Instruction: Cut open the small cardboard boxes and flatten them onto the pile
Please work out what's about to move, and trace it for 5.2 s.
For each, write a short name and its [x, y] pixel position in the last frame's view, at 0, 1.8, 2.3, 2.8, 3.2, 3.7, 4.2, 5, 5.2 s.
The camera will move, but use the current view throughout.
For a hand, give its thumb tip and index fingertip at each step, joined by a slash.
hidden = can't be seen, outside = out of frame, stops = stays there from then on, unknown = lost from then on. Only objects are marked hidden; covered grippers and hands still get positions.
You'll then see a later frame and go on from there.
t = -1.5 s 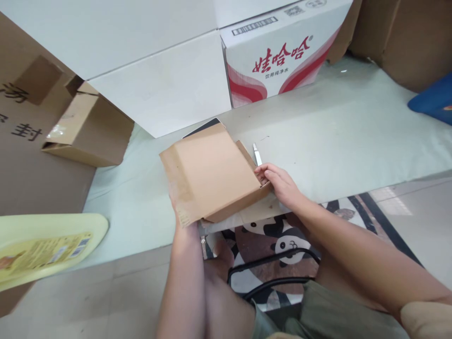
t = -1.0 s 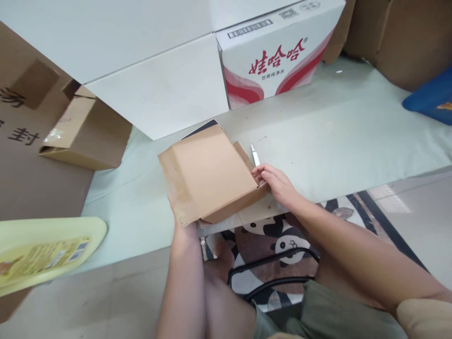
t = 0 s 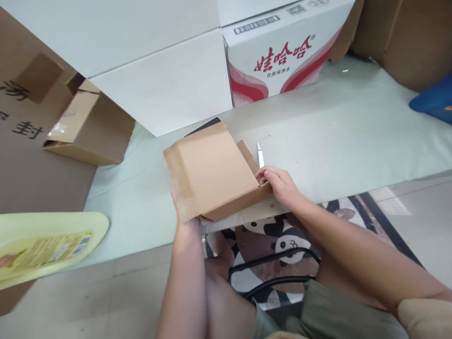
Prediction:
small brown cardboard box: [215, 172] [226, 173] [222, 159] [221, 153] [219, 152] [217, 152] stops
right hand: [263, 172]/[256, 181] [274, 160]/[272, 155] [276, 160]/[269, 151] [269, 166]/[263, 151] [264, 169]/[260, 155] [261, 170]/[257, 159] [262, 170]/[258, 159] [259, 173]/[254, 163] [258, 174]/[253, 167]

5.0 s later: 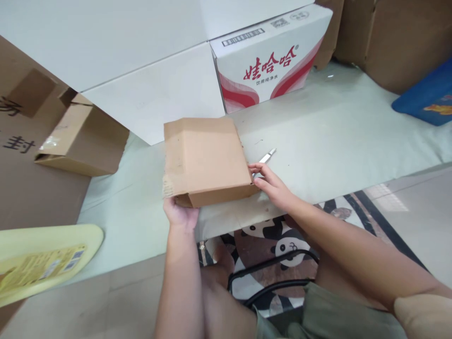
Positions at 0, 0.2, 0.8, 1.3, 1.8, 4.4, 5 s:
small brown cardboard box: [208, 161] [209, 161] [207, 161] [208, 160] [212, 157] [210, 183] [209, 175]
left hand: [174, 184]/[182, 175] [175, 184]/[181, 175] [180, 186]/[183, 174] [180, 185]/[183, 175] [181, 183]/[183, 178] [160, 186]/[175, 189] [159, 183]/[168, 177]
right hand: [252, 178]/[247, 168] [251, 180]/[246, 172] [250, 181]/[246, 180] [249, 180]/[247, 181] [256, 171]/[255, 163] [274, 159]/[271, 153] [267, 164]/[261, 162]

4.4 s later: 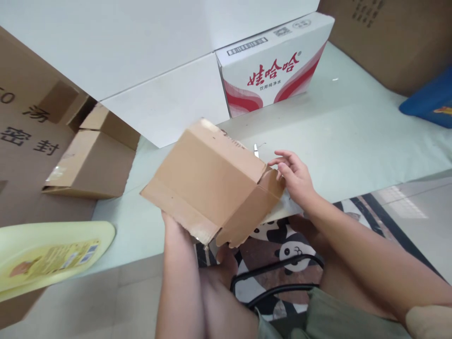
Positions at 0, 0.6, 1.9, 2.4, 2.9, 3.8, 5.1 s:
small brown cardboard box: [214, 184] [214, 176] [367, 72] [385, 24] [346, 41] stops
small brown cardboard box: [92, 164] [92, 164] [92, 164] [92, 164] [92, 164] [92, 164] [218, 177]
silver utility knife: [256, 153] [256, 153] [256, 153] [256, 153] [256, 153] [139, 172] [234, 202]
left hand: [168, 186]/[181, 189] [167, 183]/[176, 178] [166, 185]/[174, 181] [165, 186]/[173, 182] [158, 191]/[166, 186] [118, 218]/[121, 215] [121, 210]/[130, 198]
right hand: [277, 161]/[274, 155] [269, 167]/[264, 164] [341, 137]/[346, 141] [365, 91]/[362, 97] [311, 112]/[315, 99] [164, 167]/[166, 162] [228, 182]/[228, 168]

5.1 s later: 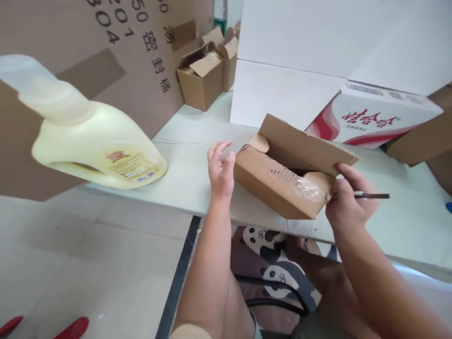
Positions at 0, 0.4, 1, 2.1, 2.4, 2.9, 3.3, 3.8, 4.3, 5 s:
small brown cardboard box: [291, 171] [286, 173] [279, 176] [275, 154] [282, 148] [272, 156] [272, 172] [274, 175] [277, 177] [267, 145]
silver utility knife: [364, 196] [347, 195] [354, 200] [360, 198] [362, 201] [368, 190] [357, 188] [354, 176] [348, 179] [329, 185]
left hand: [232, 150]/[231, 145] [252, 154]/[251, 153] [255, 149]/[253, 151] [248, 151]/[249, 157] [266, 159]/[265, 165] [263, 160]/[260, 163] [268, 168]/[264, 170] [277, 175]/[267, 173] [282, 177]/[272, 173] [264, 155]/[265, 157]
right hand: [336, 179]/[336, 169] [322, 184]/[323, 171] [329, 189]/[323, 190] [347, 188]/[320, 181] [348, 193]/[324, 181] [367, 177]/[350, 184] [347, 175]/[337, 175] [347, 177]/[333, 172] [338, 182]/[323, 181] [328, 192]/[320, 182]

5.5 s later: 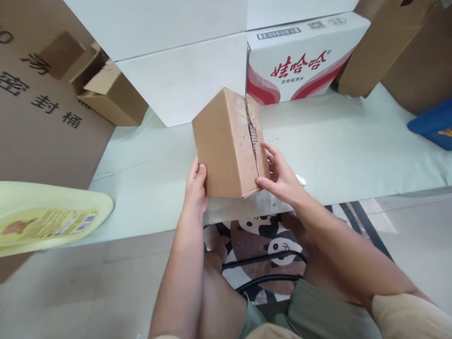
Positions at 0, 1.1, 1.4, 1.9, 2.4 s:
small brown cardboard box: [230, 144] [221, 144] [213, 143] [235, 146] [228, 150]
left hand: [204, 162]/[203, 154] [199, 163]/[195, 161] [187, 169]/[183, 167] [206, 167]/[197, 161] [194, 168]/[195, 166]
right hand: [253, 181]/[257, 144] [253, 178]/[239, 162] [252, 175]/[247, 167] [254, 174]/[268, 137] [261, 165]/[281, 137]

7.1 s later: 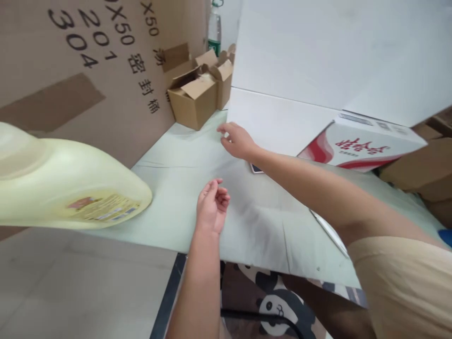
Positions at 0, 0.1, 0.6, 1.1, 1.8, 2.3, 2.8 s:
small brown cardboard box: [193, 98] [193, 98] [196, 111] [310, 221] [315, 228] [303, 185] [310, 195]
left hand: [220, 177]/[219, 183] [213, 177]/[214, 184] [190, 184]/[194, 190] [248, 191]/[239, 178] [284, 205]/[283, 197] [255, 186]/[256, 188] [266, 202]/[270, 200]
right hand: [225, 140]/[217, 131] [199, 128]/[190, 110] [198, 117]/[202, 100] [358, 239]/[358, 220] [367, 256]/[340, 234] [345, 252]/[321, 214] [349, 247]/[335, 215]

